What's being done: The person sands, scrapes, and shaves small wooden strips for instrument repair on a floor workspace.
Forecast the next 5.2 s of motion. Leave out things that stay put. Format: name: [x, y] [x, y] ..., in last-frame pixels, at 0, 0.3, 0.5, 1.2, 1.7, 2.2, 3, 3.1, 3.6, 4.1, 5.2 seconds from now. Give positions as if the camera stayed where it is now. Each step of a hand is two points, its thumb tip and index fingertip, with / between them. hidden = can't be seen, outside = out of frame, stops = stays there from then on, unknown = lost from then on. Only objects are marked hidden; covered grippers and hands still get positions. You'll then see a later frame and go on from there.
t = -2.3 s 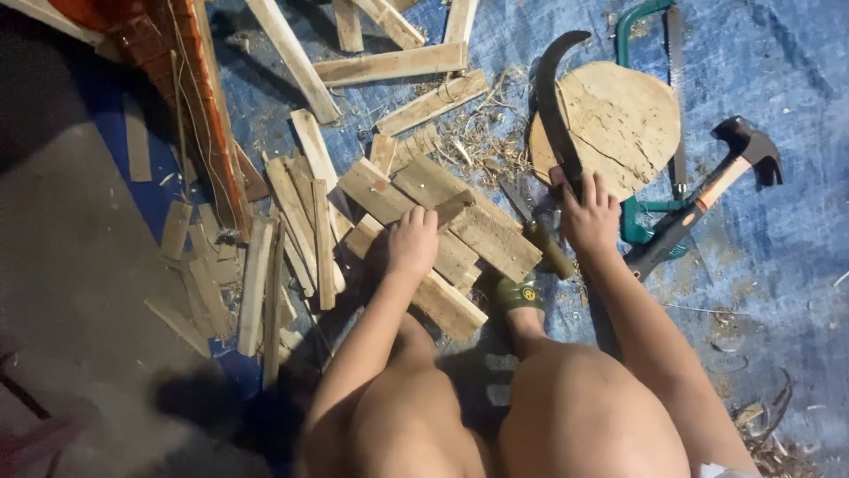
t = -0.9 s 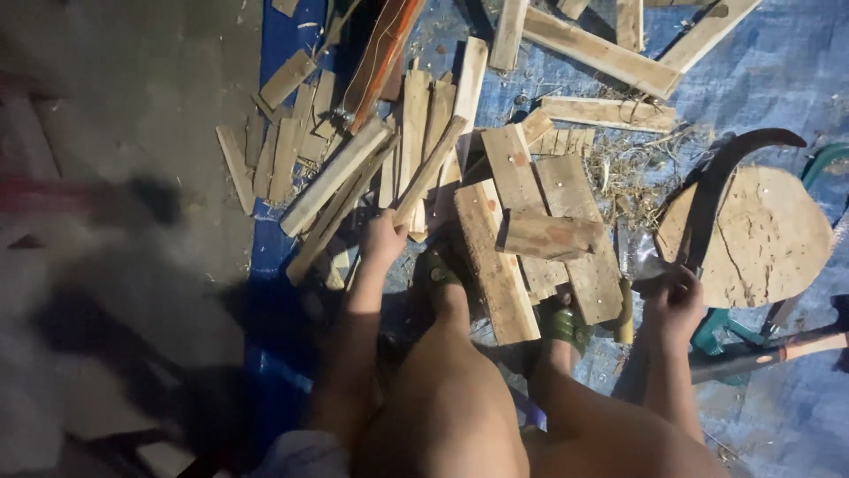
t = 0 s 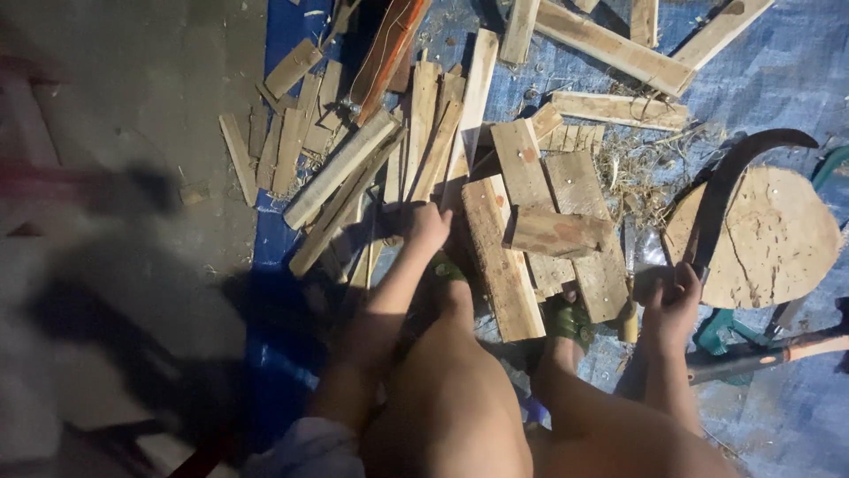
pale flat wooden strip: [474, 102] [474, 102] [474, 102] [434, 119] [496, 169] [532, 235] [570, 260] [564, 258] [577, 262] [573, 251] [561, 250]
small piece of sandpaper: hidden hidden hidden hidden [628, 269] [610, 243] [582, 215] [579, 207] [555, 245] [596, 216] [579, 205]
left hand: [448, 213]/[436, 219] [449, 202]/[444, 203] [446, 203]/[432, 195] [391, 171]/[387, 164] [430, 209]/[435, 183] [475, 266]/[486, 241] [504, 293]/[530, 270] [503, 286]/[525, 262] [498, 288]/[516, 266] [494, 279]/[511, 253] [497, 288]/[513, 260]
right hand: [657, 285]/[681, 267] [657, 291]/[682, 270] [655, 290]/[680, 272] [654, 296]/[678, 275] [645, 281]/[648, 273] [621, 250]/[632, 229] [588, 225]/[588, 213] [582, 228]/[581, 207] [547, 283]/[561, 237] [597, 266]/[580, 209] [574, 226]/[578, 197]

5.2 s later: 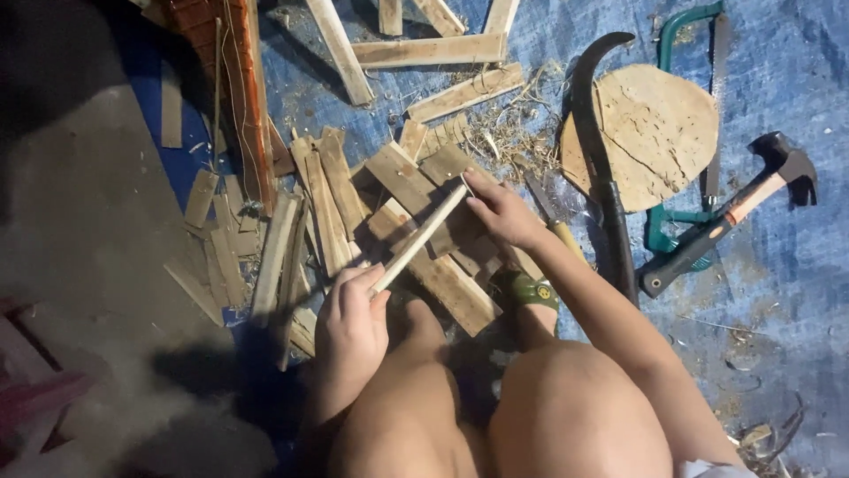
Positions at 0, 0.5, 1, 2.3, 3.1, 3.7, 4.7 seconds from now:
pale flat wooden strip: [418, 240] [428, 244] [428, 245] [422, 225] [390, 232] [388, 237] [402, 237]
small piece of sandpaper: [467, 183] [465, 178] [466, 177] [431, 199] [420, 183] [424, 190] [422, 200]
left hand: [387, 299]/[380, 271] [407, 305]/[398, 278] [408, 306]/[402, 277] [402, 290]/[391, 267] [365, 284]/[356, 260] [371, 286]/[358, 274] [390, 290]/[384, 269]
right hand: [472, 203]/[464, 177] [487, 193]/[464, 181] [472, 196]/[465, 185] [454, 230]/[428, 197] [435, 211]/[419, 180] [432, 211]/[417, 180] [443, 220]/[418, 190]

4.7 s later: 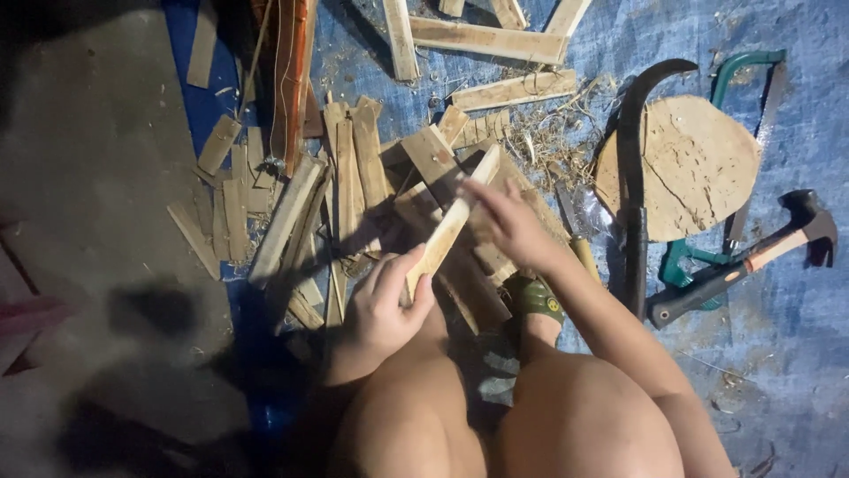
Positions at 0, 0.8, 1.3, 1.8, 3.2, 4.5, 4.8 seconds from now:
pale flat wooden strip: [451, 223] [458, 220] [468, 212] [460, 220] [464, 227] [466, 223] [465, 214]
small piece of sandpaper: [464, 189] [445, 218] [490, 158] [454, 203] [483, 173] hidden hidden
left hand: [428, 274]/[426, 251] [434, 276]/[435, 253] [428, 281]/[428, 254] [420, 290]/[410, 261] [423, 293]/[425, 269] [424, 273]/[427, 252] [421, 269]/[421, 247]
right hand: [482, 213]/[463, 177] [475, 247]/[450, 219] [499, 181]/[492, 153] [472, 226]/[455, 203] [496, 199]/[486, 179] [472, 222]/[454, 201] [460, 240]/[434, 220]

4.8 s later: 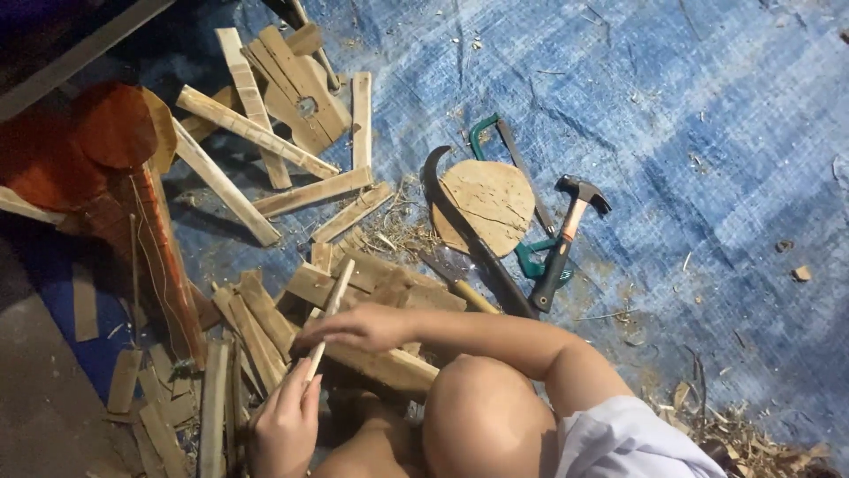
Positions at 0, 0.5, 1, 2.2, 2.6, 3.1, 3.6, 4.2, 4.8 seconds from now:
pale flat wooden strip: [329, 319] [317, 327] stops
small piece of sandpaper: hidden hidden hidden hidden hidden [342, 283] [322, 290] [333, 289] [327, 293]
left hand: [313, 384]/[303, 364] [290, 389]/[279, 374] [289, 399]/[274, 380] [290, 450]/[281, 421] [292, 430]/[289, 398] [306, 409]/[305, 384] stops
right hand: [331, 341]/[304, 336] [335, 310]/[313, 301] [339, 287]/[317, 286] [312, 359]/[292, 361] [325, 356]/[303, 356] [347, 280]/[337, 274] [334, 293]/[320, 291] [349, 287]/[337, 283] [346, 292]/[335, 285]

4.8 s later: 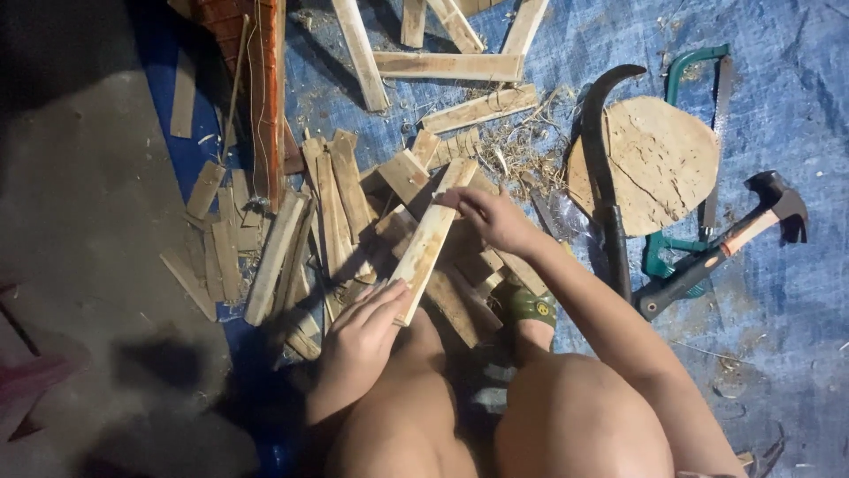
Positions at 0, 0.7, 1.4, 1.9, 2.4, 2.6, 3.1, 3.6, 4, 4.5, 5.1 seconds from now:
pale flat wooden strip: [430, 240] [433, 235] [422, 237] [426, 248] [434, 252] [441, 249] [440, 262] [437, 259] [441, 258] [436, 257] [436, 265]
small piece of sandpaper: [443, 200] [452, 193] [486, 184] [401, 247] [457, 192] [414, 238] [456, 203] [418, 254] [456, 205] [424, 238] [414, 242]
left hand: [402, 318]/[406, 295] [397, 319]/[403, 287] [395, 308]/[382, 287] [397, 312]/[383, 292] [410, 301]/[401, 279] [414, 286]/[404, 266] [412, 288]/[402, 273] [407, 288]/[397, 276] [409, 292]/[398, 280] [403, 289]/[393, 278] [409, 292]/[399, 280]
right hand: [464, 208]/[454, 195] [468, 205]/[448, 191] [493, 198]/[484, 181] [438, 267]/[416, 253] [474, 210]/[455, 191] [448, 250]/[424, 232] [471, 215]/[461, 199] [440, 266]/[418, 251] [473, 218]/[462, 203] [454, 239]/[433, 225] [475, 218]/[459, 205]

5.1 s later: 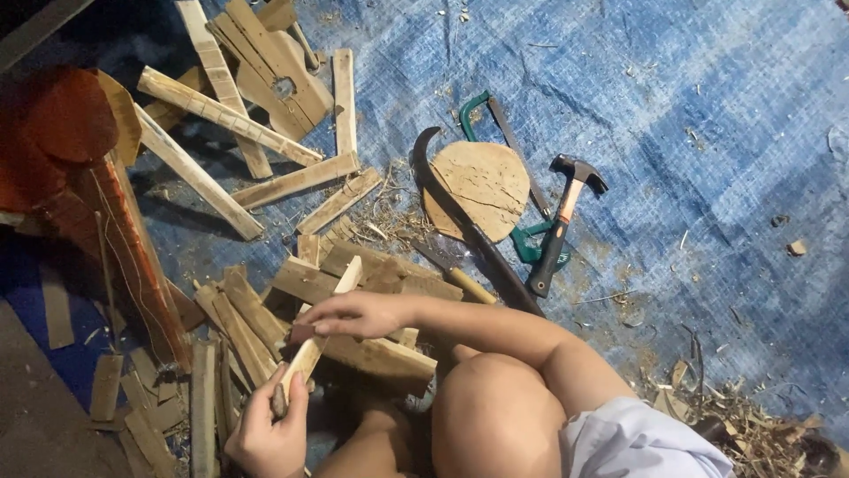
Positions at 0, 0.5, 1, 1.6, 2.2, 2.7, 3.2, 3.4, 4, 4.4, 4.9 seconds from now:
pale flat wooden strip: [314, 339] [312, 337] [305, 336] [312, 337] [309, 340] [297, 341] [288, 345] [280, 332] [282, 331] [290, 335] [284, 338]
small piece of sandpaper: [301, 332] [310, 304] [313, 286] [312, 315] [314, 317] [301, 316] [343, 274] [335, 279] [331, 287] stops
left hand: [298, 374]/[284, 368] [290, 377]/[275, 373] [292, 379]/[277, 374] [301, 382]/[282, 372] [304, 381]/[284, 372] [291, 381]/[269, 373] [286, 375]/[265, 370] [273, 382]/[235, 364] [297, 373]/[238, 362] [316, 371]/[259, 372] [284, 386]/[239, 387]
right hand: [347, 287]/[331, 283] [332, 305]/[313, 302] [327, 324]/[304, 322] [332, 316]/[312, 313] [335, 316]/[315, 309] [329, 318]/[310, 312] [354, 276]/[347, 266] [347, 283]/[340, 273] [345, 291]/[337, 279] stops

